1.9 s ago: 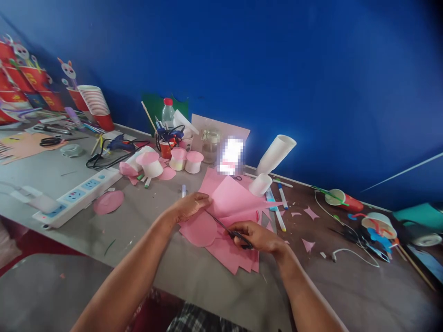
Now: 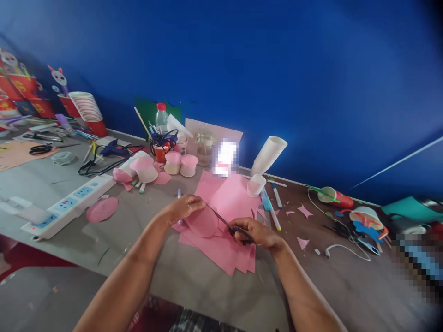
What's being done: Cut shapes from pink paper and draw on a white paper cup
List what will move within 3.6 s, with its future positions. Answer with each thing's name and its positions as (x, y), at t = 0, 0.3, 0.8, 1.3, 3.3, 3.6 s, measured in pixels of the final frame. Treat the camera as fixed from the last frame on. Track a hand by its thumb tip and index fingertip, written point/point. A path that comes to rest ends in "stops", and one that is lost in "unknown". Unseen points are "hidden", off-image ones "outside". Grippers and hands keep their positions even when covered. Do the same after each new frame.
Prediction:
black-handled scissors: (229, 227) (231, 222) (233, 221) (229, 213) (229, 219) (228, 220)
pink paper circle: (202, 221) (205, 217) (207, 214) (207, 199) (203, 208) (201, 209)
pink paper sheet with cut edges: (231, 199) (226, 195) (228, 192) (236, 192) (228, 193) (223, 194)
left hand: (208, 205)/(198, 211) (209, 206)/(199, 208) (211, 205)/(198, 208) (199, 184)/(207, 187) (210, 202)/(208, 197) (210, 203)/(208, 199)
right hand: (230, 235)/(226, 234) (235, 231)/(226, 230) (237, 227)/(228, 228) (231, 216)/(220, 217) (226, 224)/(221, 223) (227, 226)/(221, 225)

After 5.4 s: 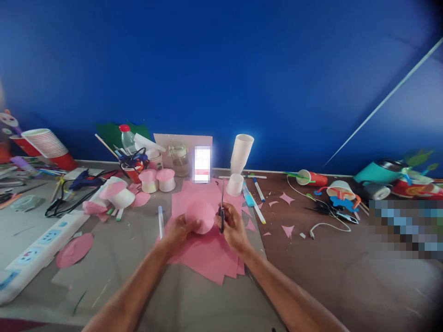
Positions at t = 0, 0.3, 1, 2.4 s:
black-handled scissors: (222, 211) (217, 216) (212, 221) (212, 221)
right hand: (212, 215)/(217, 206) (210, 221)/(210, 213) (206, 229)/(205, 221) (208, 226)/(208, 222)

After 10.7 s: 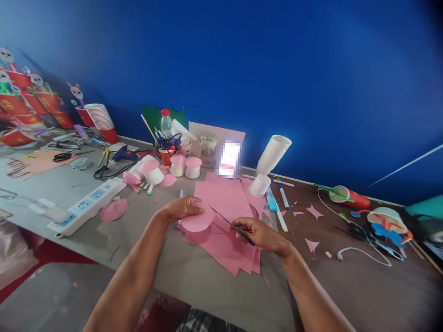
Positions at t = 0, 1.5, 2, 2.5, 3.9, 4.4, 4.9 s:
black-handled scissors: (233, 227) (234, 228) (234, 229) (235, 228) (234, 212) stops
pink paper circle: (198, 218) (201, 221) (201, 222) (200, 223) (212, 201) hidden hidden
left hand: (208, 213)/(203, 213) (211, 216)/(206, 218) (210, 217)/(205, 218) (210, 219)/(204, 219) (215, 199)/(208, 198) unknown
right hand: (232, 234)/(229, 232) (231, 236)/(227, 233) (229, 236)/(227, 234) (231, 234)/(230, 232) (229, 218)/(228, 215) (228, 217)/(228, 219) (228, 219)/(229, 220)

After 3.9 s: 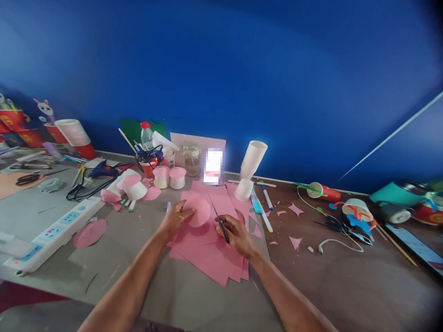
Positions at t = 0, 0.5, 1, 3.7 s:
pink paper circle: (197, 211) hidden hidden (190, 203)

